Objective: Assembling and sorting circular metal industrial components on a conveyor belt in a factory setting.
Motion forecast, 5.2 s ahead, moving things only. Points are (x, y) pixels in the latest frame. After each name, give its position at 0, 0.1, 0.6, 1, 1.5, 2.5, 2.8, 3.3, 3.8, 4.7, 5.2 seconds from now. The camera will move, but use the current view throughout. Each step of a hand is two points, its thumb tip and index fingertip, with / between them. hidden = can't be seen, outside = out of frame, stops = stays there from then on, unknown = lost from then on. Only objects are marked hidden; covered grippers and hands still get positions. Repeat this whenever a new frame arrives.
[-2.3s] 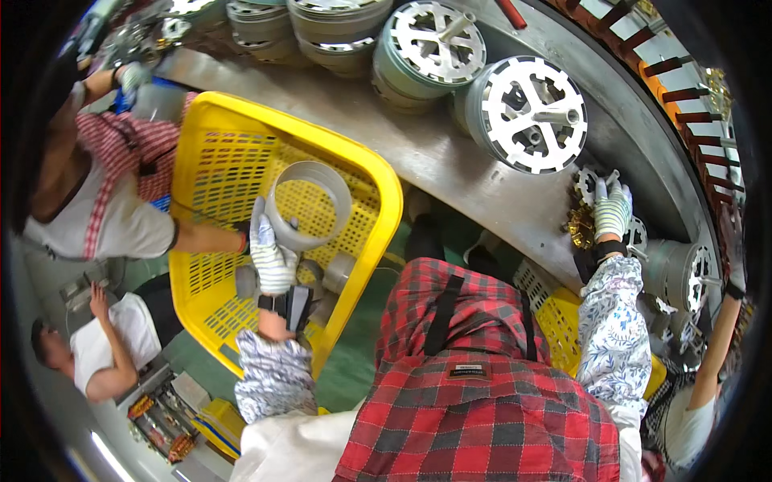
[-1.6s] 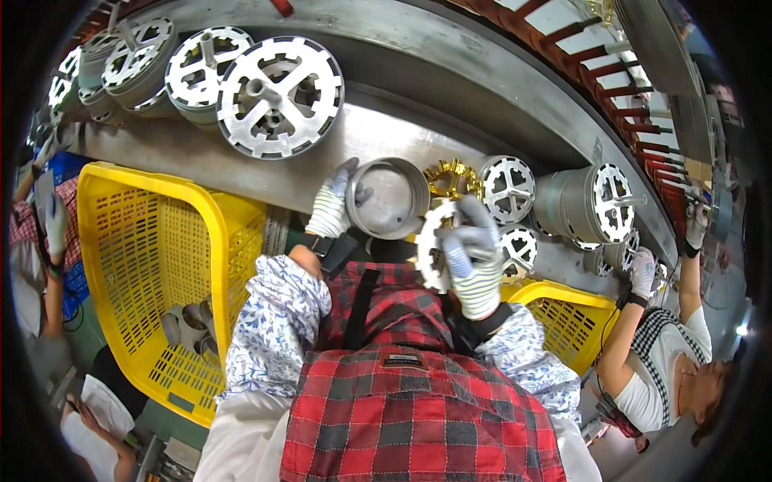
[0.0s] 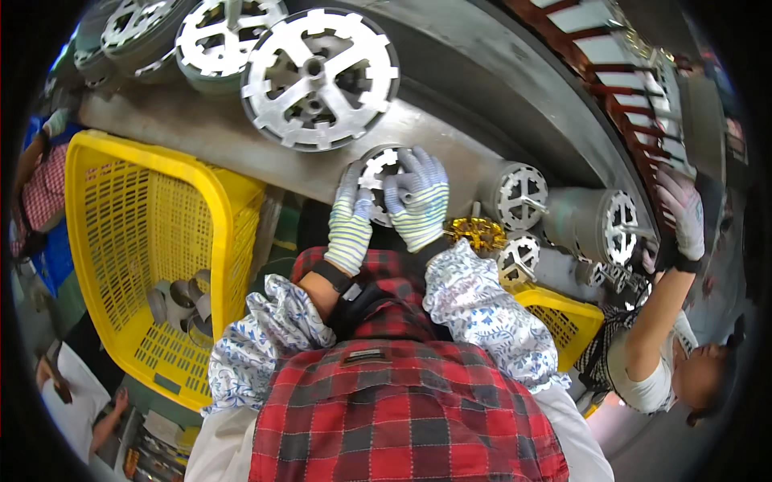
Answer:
gray round metal pan: (388, 188) (383, 185) (439, 140) stops
notched metal disc with spindle: (391, 186) (387, 183) (448, 134) (448, 134) (448, 134) (448, 134) (448, 134) (448, 134) (448, 134) hidden hidden
gray round metal pan: (218, 281) (218, 281) (218, 281) (218, 281) (250, 274) (414, 210) (406, 207) (410, 208) (410, 206) (445, 124) (443, 127)
notched metal disc with gold underside: (475, 234) (475, 234) (475, 234) (452, 234) (338, 294) (467, 276) (420, 221) (415, 212) (414, 208) (454, 114) (451, 117)
left hand: (363, 192)/(354, 167) (361, 190)/(352, 166) (379, 168)/(373, 139) (164, 275)/(158, 264) (245, 280)/(237, 268) (374, 183)/(377, 173) (376, 211)/(374, 194) (387, 211)/(377, 187) (388, 207)/(381, 184) (179, 328)/(177, 318) (212, 292)/(212, 293)
right hand: (390, 181)/(396, 182) (387, 180)/(396, 178) (489, 186)/(507, 161) (474, 242)/(473, 212) (367, 305)/(374, 302) (467, 271)/(474, 266) (416, 219)/(428, 218) (416, 209)/(422, 208) (417, 203)/(425, 203) (468, 110)/(476, 96) (446, 211)/(438, 190)

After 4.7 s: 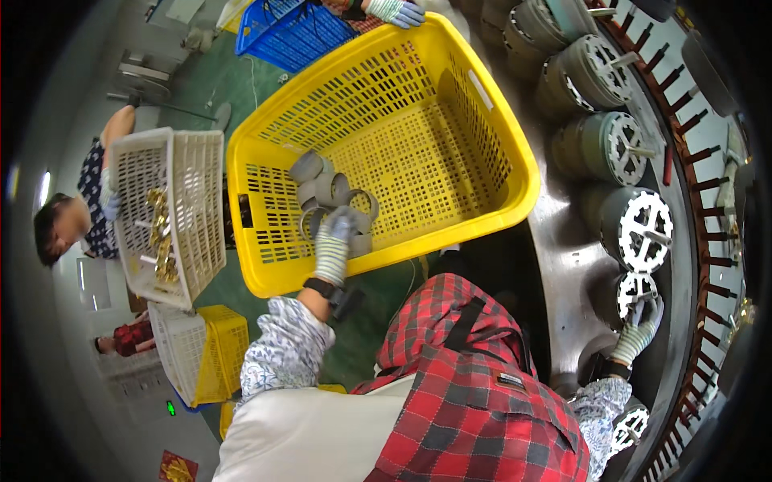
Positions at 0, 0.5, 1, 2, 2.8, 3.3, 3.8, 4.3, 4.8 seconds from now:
gray round metal pan: hidden (347, 229) (328, 174) (579, 343) (579, 343) (579, 334) (574, 332) (570, 329) (610, 361)
dull notched metal disc with spindle: hidden hidden hidden (485, 401) (566, 358) (576, 330) (569, 328) (568, 326) (605, 363)
left hand: (347, 220)/(350, 211) (351, 220)/(348, 219) (334, 148)/(342, 152) (584, 268)/(574, 265) (581, 311)/(562, 308) (563, 327)/(572, 303) (572, 326)/(573, 301) (564, 325)/(573, 301) (563, 309)/(558, 293)
right hand: (643, 301)/(650, 297) (609, 342)/(615, 329) (562, 456)/(567, 456) (496, 409)/(493, 407) (575, 378)/(585, 382) (584, 339)/(594, 344) (586, 333)/(589, 338) (584, 333)/(587, 335) (613, 378)/(615, 383)

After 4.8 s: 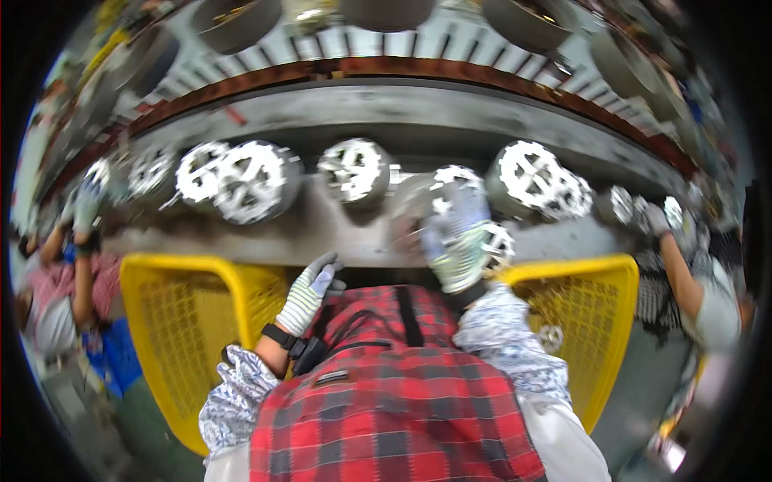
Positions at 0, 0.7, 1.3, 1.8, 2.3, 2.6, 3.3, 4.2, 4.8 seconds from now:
gray round metal pan: (425, 214) (484, 179) (475, 184) (465, 188) stops
dull notched metal disc with spindle: (437, 214) (492, 162) (479, 171) (466, 179) stops
gray round metal pan: hidden hidden (248, 389) (203, 356) (360, 245) (371, 230) (399, 238) (389, 236) (391, 242)
notched metal disc with spindle: hidden hidden hidden hidden hidden (513, 366) (560, 346) (388, 241) (381, 235)
left hand: (330, 265)/(333, 255) (242, 384)/(241, 380) (252, 374)/(244, 385) (210, 364)/(211, 375) (341, 253)/(339, 243) (347, 243)/(346, 239) (368, 261)/(360, 244) (374, 253)/(358, 228) (370, 249)/(363, 231)
right hand: (433, 221)/(441, 218) (482, 131)/(501, 115) (404, 227)/(409, 198) (540, 275)/(547, 263) (528, 340)/(530, 338) (506, 355)/(515, 354) (550, 355)/(554, 351) (397, 236)/(395, 217) (391, 233)/(389, 217)

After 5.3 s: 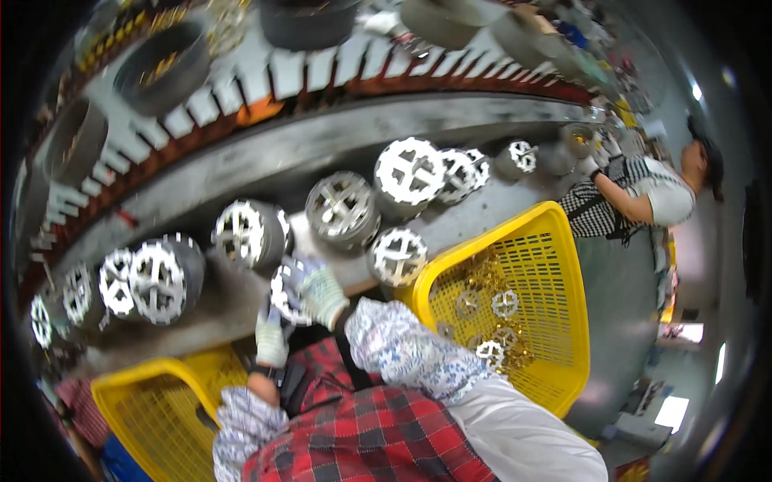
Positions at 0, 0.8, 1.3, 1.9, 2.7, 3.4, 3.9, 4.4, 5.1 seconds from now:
gray round metal pan: (299, 292) (496, 187) (503, 183) stops
notched metal disc with spindle: (296, 293) (507, 181) (515, 181) stops
dark blue-gray round pan: hidden hidden hidden hidden (219, 421) (206, 440) (321, 278) (308, 290) (308, 289)
notched metal disc with spindle: hidden hidden hidden (426, 294) (458, 317) (307, 366) (337, 316) (303, 295) (302, 290)
left hand: (275, 303)/(273, 291) (247, 390)/(248, 377) (255, 389)/(249, 375) (226, 402)/(215, 390) (237, 418)/(233, 416) (167, 437)/(171, 425) (276, 289)/(276, 279) (299, 305)/(282, 292) (292, 300)/(281, 289)
right hand: (290, 294)/(285, 273) (509, 171)/(513, 178) (558, 177)/(562, 172) (412, 287)/(406, 289) (473, 257)/(469, 261) (305, 344)/(316, 347) (338, 303)/(340, 297) (300, 288)/(303, 281) (300, 285)/(300, 278)

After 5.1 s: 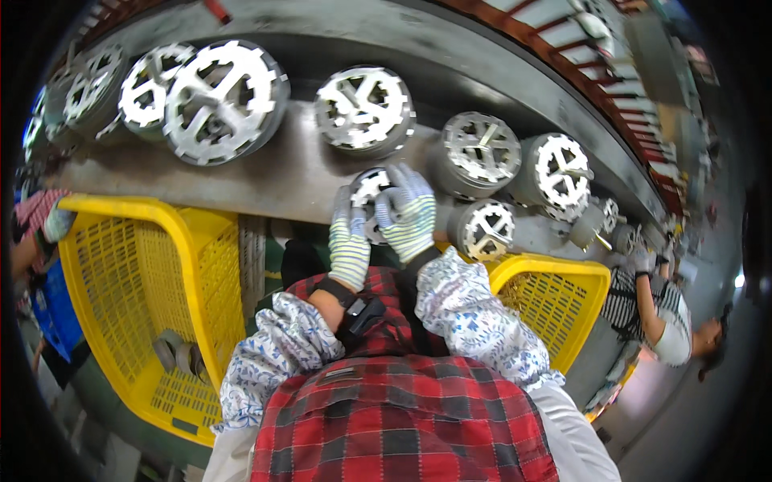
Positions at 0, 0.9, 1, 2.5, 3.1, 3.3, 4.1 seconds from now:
dark blue-gray round pan: (379, 205) (585, 190) (590, 185) hidden hidden (586, 198) (586, 198)
notched metal disc with spindle: (380, 205) (595, 185) (603, 181) hidden hidden (598, 194) (598, 194)
gray round metal pan: hidden hidden hidden (243, 259) (146, 335) (229, 283) (349, 181)
gray round metal pan: hidden hidden hidden (259, 272) (167, 306) (290, 287) (470, 247)
left hand: (358, 207)/(347, 187) (275, 277)/(274, 253) (258, 294)/(257, 269) (245, 279)/(254, 275) (179, 326)/(180, 315) (236, 292)/(243, 273) (350, 246)/(357, 220)
right hand: (381, 198)/(387, 191) (597, 178)/(606, 170) (597, 170)/(604, 160) (431, 304)/(434, 261) (524, 276)/(526, 262) (540, 307)/(540, 305) (432, 280)/(431, 273)

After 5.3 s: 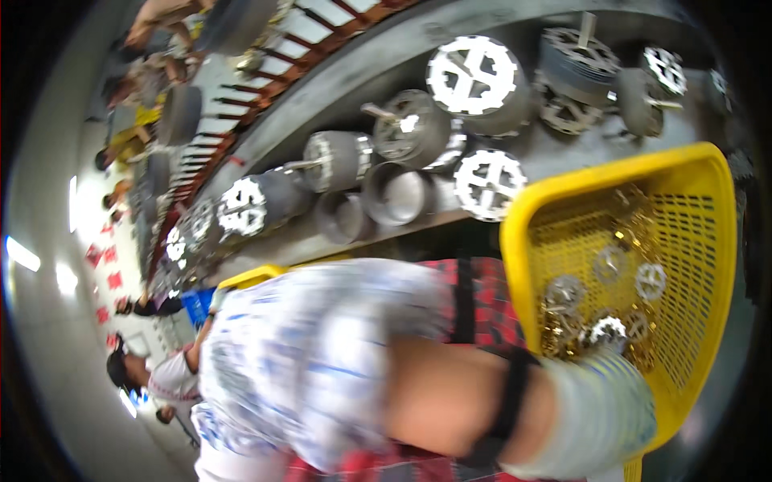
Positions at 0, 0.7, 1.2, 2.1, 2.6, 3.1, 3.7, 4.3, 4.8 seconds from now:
gray round metal pan: (345, 217) (345, 217) (345, 217) (362, 225) (369, 226) (379, 224) (377, 191) (638, 66) (642, 53)
notched metal disc with spindle: (607, 334) (413, 257) (323, 236) (343, 232) (353, 230) (362, 225) (377, 196) (638, 52) (646, 45)
left hand: outside (350, 472)/(388, 468) (319, 241)/(318, 232) (336, 246)/(342, 236) (339, 244)/(339, 233) (345, 245)/(348, 236) (307, 250)/(320, 236) (365, 233)/(367, 222) (381, 221)/(382, 221)
right hand: (608, 324)/(615, 322) (438, 247)/(443, 242) (321, 240)/(320, 230) (326, 238)/(325, 230) (327, 238)/(324, 229) (329, 234)/(324, 224) (333, 235)/(337, 221) (646, 20)/(653, 15) (587, 274)/(595, 259)

